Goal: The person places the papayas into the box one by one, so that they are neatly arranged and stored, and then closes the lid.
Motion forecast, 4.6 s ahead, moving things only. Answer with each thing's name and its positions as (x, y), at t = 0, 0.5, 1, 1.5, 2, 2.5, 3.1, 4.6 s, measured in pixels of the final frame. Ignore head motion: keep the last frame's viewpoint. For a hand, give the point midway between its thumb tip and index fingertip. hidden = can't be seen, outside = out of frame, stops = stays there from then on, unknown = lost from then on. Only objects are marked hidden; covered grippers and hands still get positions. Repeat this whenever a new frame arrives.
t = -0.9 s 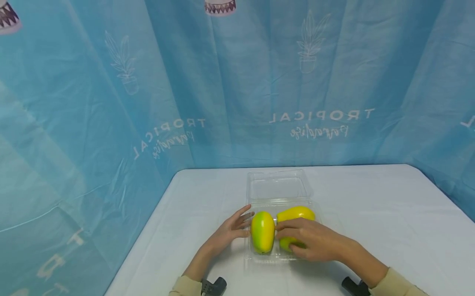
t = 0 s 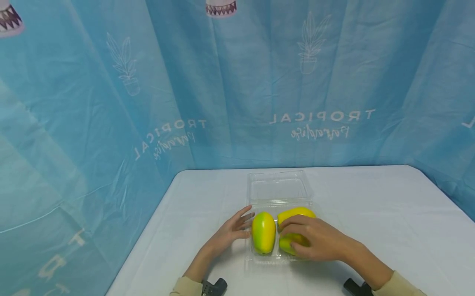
clear plastic clamshell box: (281, 212) (281, 212) (281, 212) (281, 212) (281, 212) (281, 212) (284, 212) (286, 224)
left hand: (246, 216) (246, 216) (246, 215) (241, 210) (241, 204) (245, 201) (244, 198) (244, 205)
right hand: (281, 239) (292, 228) (302, 220) (308, 208) (311, 200) (310, 197) (307, 197) (310, 202)

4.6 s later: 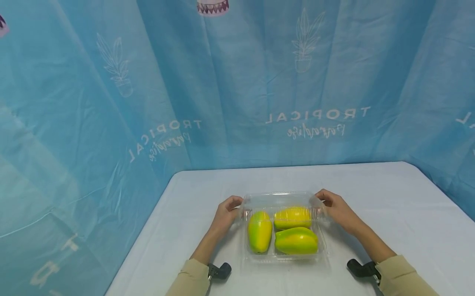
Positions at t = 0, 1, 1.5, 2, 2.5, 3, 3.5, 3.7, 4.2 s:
left hand: (240, 206) (238, 204) (239, 213) (240, 216) (240, 220) (240, 225) stops
right hand: (306, 202) (308, 200) (310, 208) (311, 211) (312, 214) (315, 219) (315, 222) stops

